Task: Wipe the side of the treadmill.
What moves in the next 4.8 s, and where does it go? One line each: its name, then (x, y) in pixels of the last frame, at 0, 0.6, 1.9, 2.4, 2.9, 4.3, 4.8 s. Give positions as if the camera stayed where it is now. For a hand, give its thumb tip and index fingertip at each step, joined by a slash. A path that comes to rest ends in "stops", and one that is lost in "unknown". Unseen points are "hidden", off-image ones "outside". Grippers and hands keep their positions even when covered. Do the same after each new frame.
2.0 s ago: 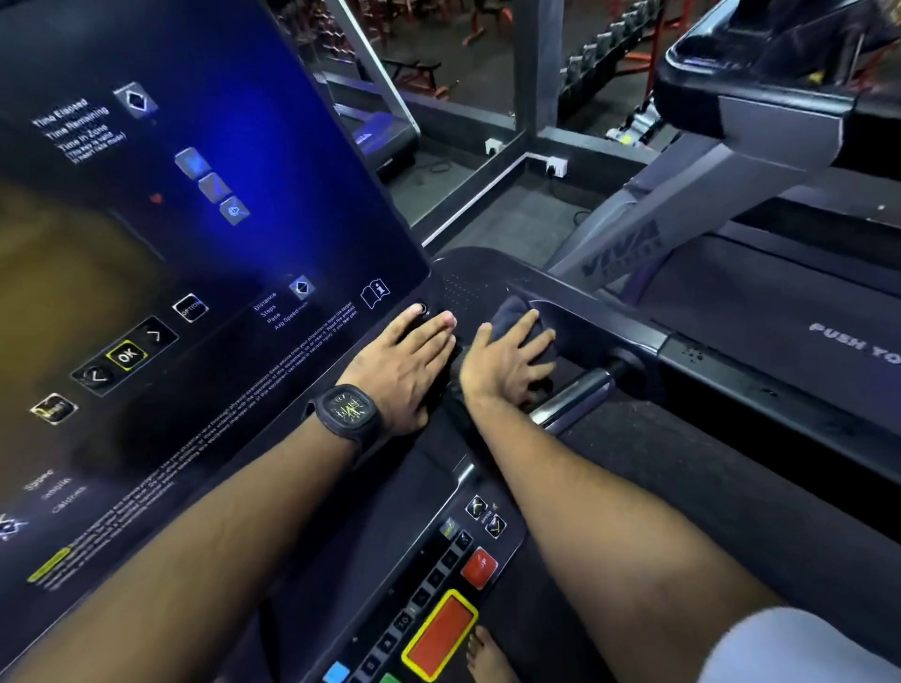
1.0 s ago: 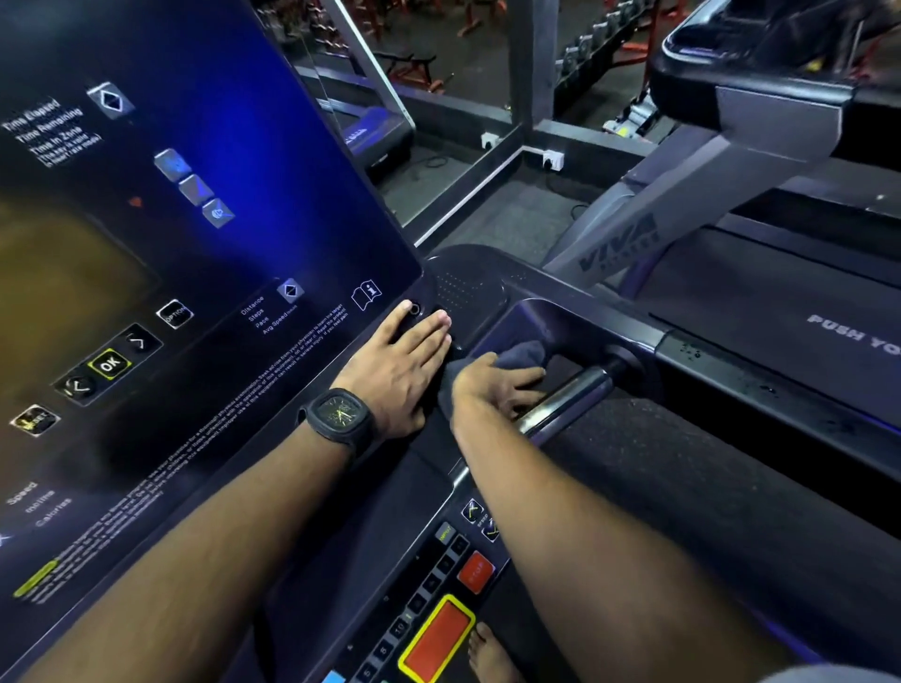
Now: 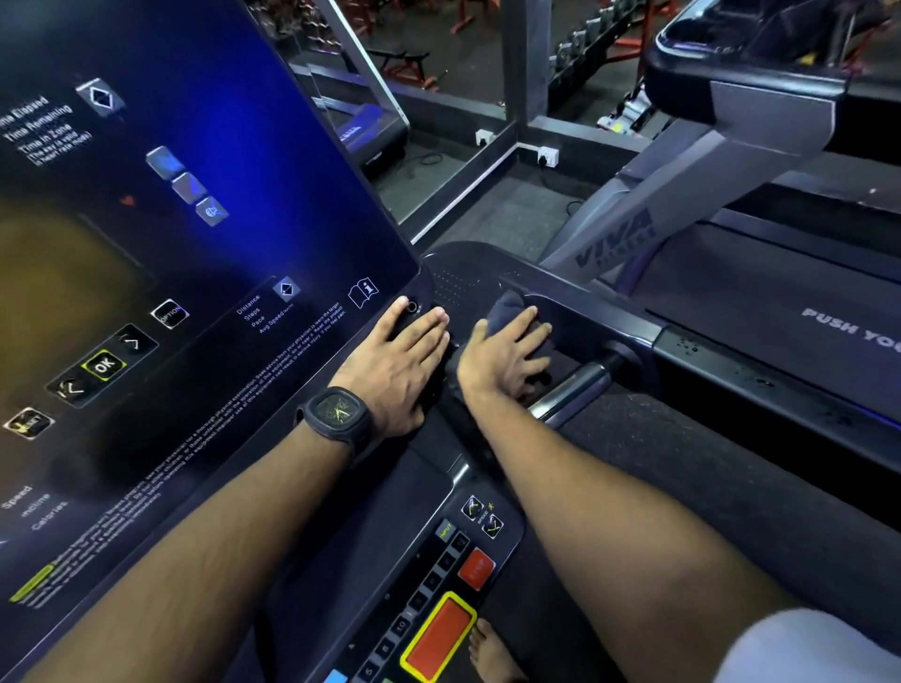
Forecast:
dark gray cleaning cloth: (507, 330) (494, 351) (508, 323) (517, 320) (526, 317) (495, 341) (508, 331)
right hand: (487, 321)/(537, 317) (483, 343)/(535, 346) (493, 325)/(545, 321) unknown

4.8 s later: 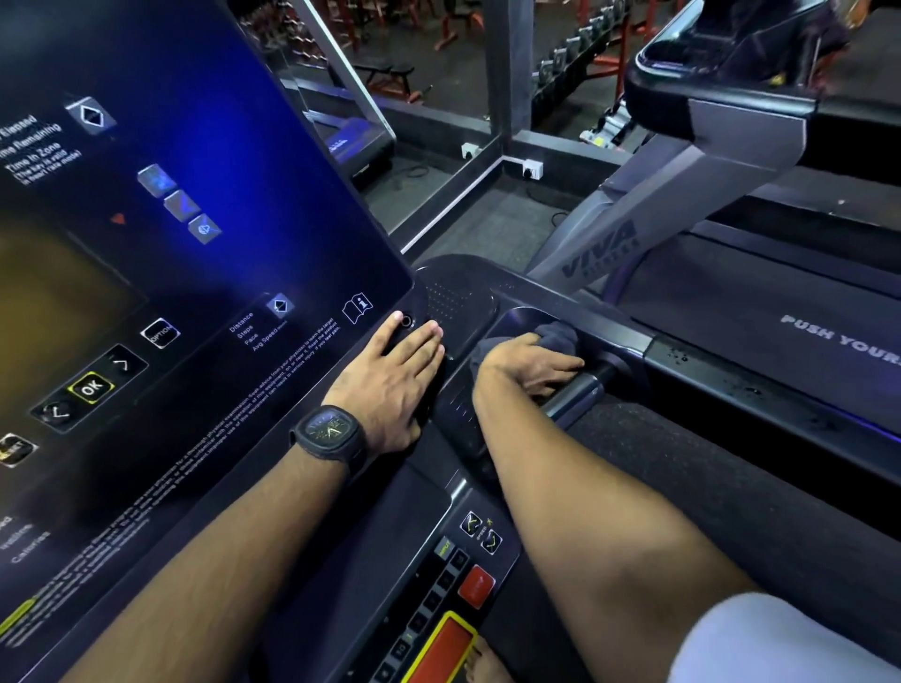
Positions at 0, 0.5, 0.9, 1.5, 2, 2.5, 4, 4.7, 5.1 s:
dark gray cleaning cloth: (500, 343) (513, 333) (482, 332) (480, 314) (483, 307) (467, 309) (441, 271) (455, 300) (473, 297)
left hand: (424, 411)/(443, 334) (425, 407)/(441, 334) (426, 412)/(442, 335) (444, 391)/(434, 330) (438, 398)/(400, 325) (433, 395)/(399, 323) stops

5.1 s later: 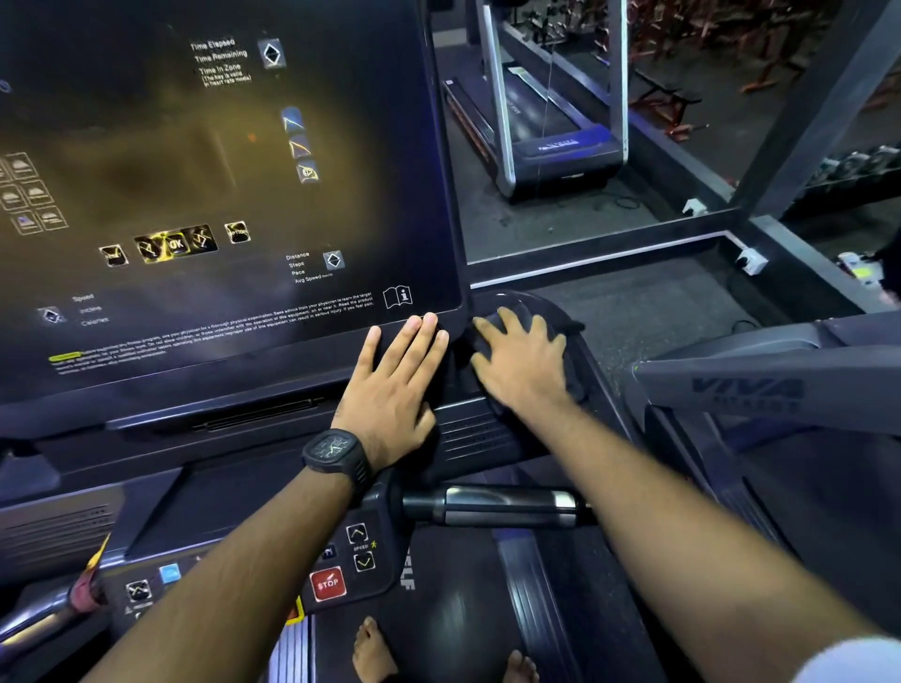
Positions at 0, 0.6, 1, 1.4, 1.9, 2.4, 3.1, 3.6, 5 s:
dark gray cleaning cloth: (529, 349) (555, 345) (537, 338) (527, 326) (522, 330) (540, 342) (554, 369) (571, 367) (562, 335)
left hand: (420, 406)/(434, 331) (422, 408)/(433, 333) (422, 409)/(434, 332) (419, 406)/(433, 332) (419, 409)/(433, 332) (426, 406)/(438, 333) (422, 415)/(449, 343) (452, 426)/(474, 384) (514, 416)/(513, 360)
right hand: (475, 356)/(481, 318) (510, 342)/(535, 310) (490, 335)/(511, 301) (481, 324)/(498, 292) (465, 332)/(474, 299) (489, 339)/(501, 301) (504, 367)/(523, 327) (541, 349)/(558, 317) (516, 325)/(526, 293)

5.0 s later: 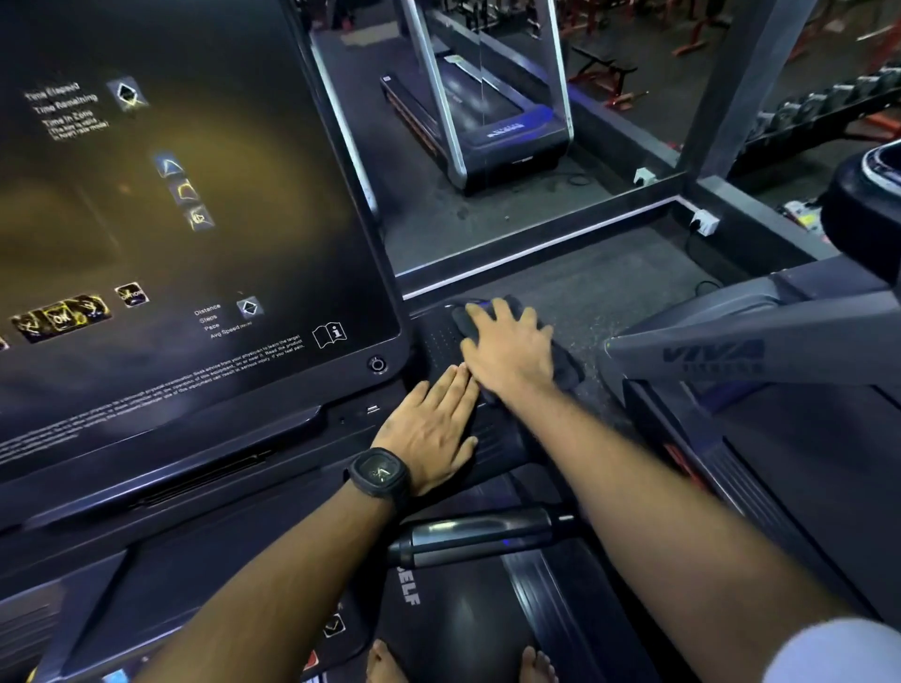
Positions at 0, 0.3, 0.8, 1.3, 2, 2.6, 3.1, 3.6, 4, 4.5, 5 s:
dark gray cleaning cloth: (515, 341) (534, 350) (531, 343) (550, 368) (569, 397) (574, 428) (600, 430) (591, 422) (577, 404) (545, 357) (576, 404)
left hand: (476, 435)/(469, 376) (484, 429)/(471, 368) (487, 427)/(472, 368) (488, 430)/(478, 370) (494, 428)/(487, 367) (494, 424)/(489, 364) (499, 425)/(505, 361) (505, 421)/(508, 355) (517, 408)/(510, 341) (524, 404)/(511, 334) (523, 406)/(519, 342)
right hand: (466, 338)/(474, 303) (491, 327)/(513, 299) (491, 326)/(505, 293) (534, 335)/(553, 322) (530, 374)/(562, 341) (516, 424)/(548, 381) (555, 399)/(593, 378) (564, 376)/(593, 379) (549, 363)/(576, 359) (529, 318)/(544, 317) (563, 359)/(581, 367)

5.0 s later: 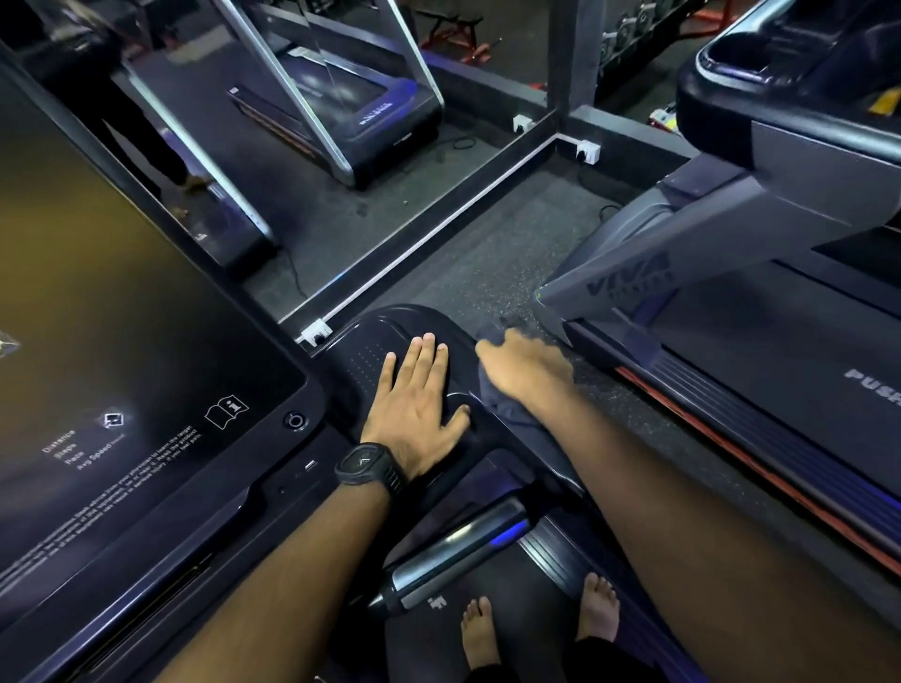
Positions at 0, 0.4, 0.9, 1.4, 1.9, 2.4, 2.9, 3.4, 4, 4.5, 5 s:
dark gray cleaning cloth: (515, 380) (530, 391) (524, 397) (545, 417) (596, 448) (595, 464) (597, 458) (621, 479) (607, 479) (617, 480) (665, 520)
left hand: (465, 402)/(440, 339) (465, 405)/(444, 346) (472, 408)/(452, 349) (484, 423)/(465, 359) (500, 430)/(483, 365) (520, 448)/(506, 375) (528, 465)/(517, 381) (538, 480)/(524, 389) (543, 485)/(528, 394) (546, 496)/(536, 400) (551, 512)/(547, 413)
right hand: (488, 342)/(510, 340) (495, 360)/(525, 348) (465, 399)/(489, 349) (513, 386)/(542, 362) (547, 409)/(586, 394) (531, 443)/(564, 400) (550, 427)/(571, 398) (583, 428)/(614, 426) (549, 454)/(575, 420) (590, 434)/(615, 424) (606, 469)/(653, 456)

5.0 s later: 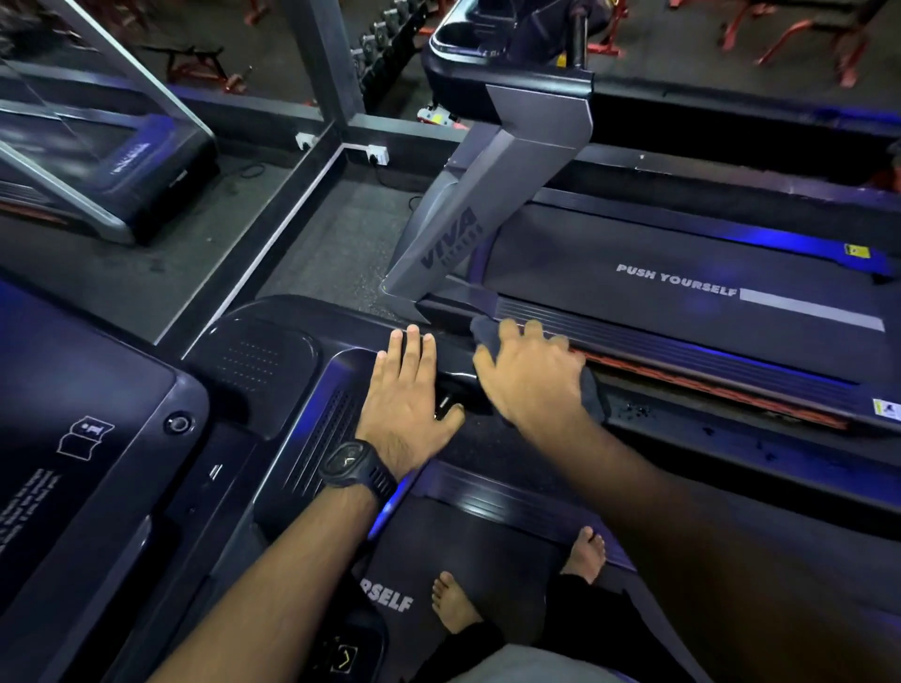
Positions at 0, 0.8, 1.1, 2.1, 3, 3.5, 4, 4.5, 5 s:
dark gray cleaning cloth: (535, 369) (553, 376) (536, 374) (549, 375) (554, 376) (564, 383) (592, 390) stops
left hand: (457, 404)/(422, 333) (478, 408)/(445, 334) (483, 415)/(451, 340) (486, 419)/(461, 341) (494, 421)/(469, 346) (497, 428)/(476, 349) (521, 424)/(489, 344) (526, 431)/(492, 349) (533, 436)/(499, 355)
right hand: (482, 351)/(510, 331) (501, 356)/(530, 334) (498, 336)/(512, 336) (495, 380)/(514, 343) (507, 354)/(520, 339) (531, 342)/(546, 344) (542, 357)/(561, 347) (537, 388)/(548, 350) (533, 371)/(539, 342)

